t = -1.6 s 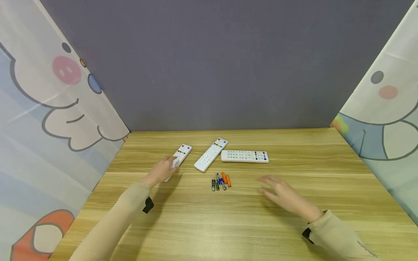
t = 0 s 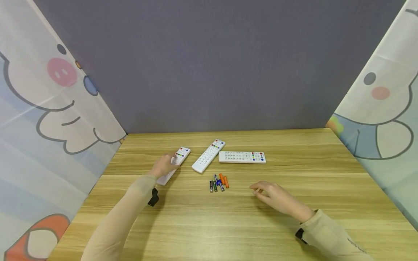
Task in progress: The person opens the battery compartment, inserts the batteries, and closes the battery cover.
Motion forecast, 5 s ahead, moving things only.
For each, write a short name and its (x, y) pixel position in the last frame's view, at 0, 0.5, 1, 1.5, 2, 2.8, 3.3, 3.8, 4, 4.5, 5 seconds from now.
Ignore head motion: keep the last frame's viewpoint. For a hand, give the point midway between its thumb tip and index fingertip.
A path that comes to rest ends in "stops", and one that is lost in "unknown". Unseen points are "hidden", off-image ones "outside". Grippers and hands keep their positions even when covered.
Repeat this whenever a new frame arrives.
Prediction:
white remote control: (174, 165) (176, 164) (181, 162) (190, 163) (196, 162) (208, 162) (212, 163) (214, 166) (215, 167) (217, 169) (219, 172)
left hand: (175, 164) (177, 160) (181, 158) (188, 159) (192, 159) (202, 160) (206, 164) (206, 164) (204, 163) (200, 160) (199, 163)
right hand: (253, 194) (251, 195) (248, 196) (242, 194) (234, 192) (226, 187) (226, 187) (228, 190) (230, 191) (234, 192) (238, 196)

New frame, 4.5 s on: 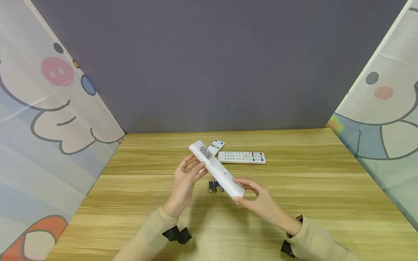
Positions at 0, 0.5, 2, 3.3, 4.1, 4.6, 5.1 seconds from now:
white remote control: (217, 170) (219, 173) (221, 182) (222, 183) (220, 183) (221, 186) (214, 186)
white battery cover: (234, 184) (236, 186) (238, 193) (237, 196) (237, 193) (240, 192) (253, 183)
left hand: (199, 161) (198, 163) (200, 169) (204, 170) (199, 169) (199, 171) (192, 172)
right hand: (234, 194) (238, 198) (231, 199) (230, 202) (230, 196) (236, 192) (252, 180)

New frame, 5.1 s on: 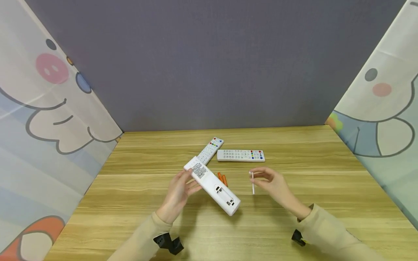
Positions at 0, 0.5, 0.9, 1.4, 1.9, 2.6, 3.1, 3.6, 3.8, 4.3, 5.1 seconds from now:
white remote control: (213, 186) (204, 189) (201, 190) (199, 190) (198, 191) (198, 191) (197, 192) stops
white battery cover: (253, 183) (269, 181) (278, 180) stops
left hand: (191, 172) (182, 176) (178, 177) (177, 178) (176, 178) (177, 178) (176, 177) stops
right hand: (252, 179) (268, 176) (276, 175) (277, 176) (277, 178) (276, 176) (270, 173) (256, 173) (250, 175) (238, 177) (226, 179)

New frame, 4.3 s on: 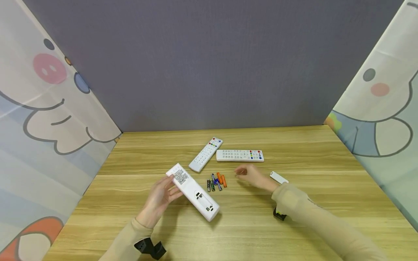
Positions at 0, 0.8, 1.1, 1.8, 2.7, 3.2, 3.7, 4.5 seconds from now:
white remote control: (193, 192) (194, 192) (194, 192) (194, 193) (195, 193) (197, 192) (198, 192) (203, 191)
orange battery: (224, 181) (224, 181) (224, 181) (225, 181) (230, 181) (229, 181) (224, 182) (217, 190)
left hand: (172, 178) (172, 179) (172, 179) (173, 180) (174, 178) (176, 178) (177, 178) (181, 177)
right hand: (237, 177) (226, 179) (222, 181) (222, 183) (228, 183) (225, 182) (221, 181) (214, 189)

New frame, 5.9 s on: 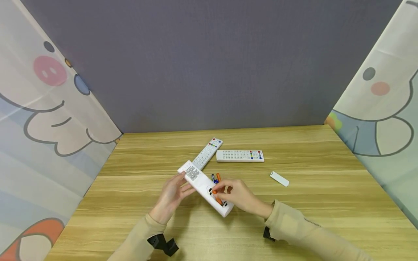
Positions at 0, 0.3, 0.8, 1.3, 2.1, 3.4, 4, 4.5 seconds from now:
orange battery: (217, 198) (216, 196) (215, 197) (216, 200) (217, 201) (216, 203) (210, 202) (207, 202)
left hand: (184, 175) (183, 175) (183, 174) (182, 176) (183, 177) (182, 176) (178, 177) (175, 177)
right hand: (212, 198) (212, 203) (213, 208) (213, 210) (214, 211) (214, 213) (215, 206) (219, 192)

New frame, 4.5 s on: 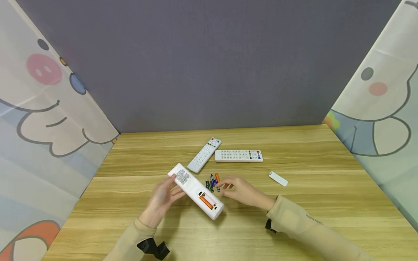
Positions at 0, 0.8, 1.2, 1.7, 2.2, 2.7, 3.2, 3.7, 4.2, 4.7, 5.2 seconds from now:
orange battery: (217, 178) (217, 178) (217, 178) (219, 180) (219, 179) (222, 180) (224, 179) (224, 180) (222, 182) (219, 186) (217, 191)
right hand: (219, 193) (220, 181) (219, 179) (216, 179) (216, 180) (219, 182) (219, 180) (220, 181) (218, 184) (216, 190) (215, 197)

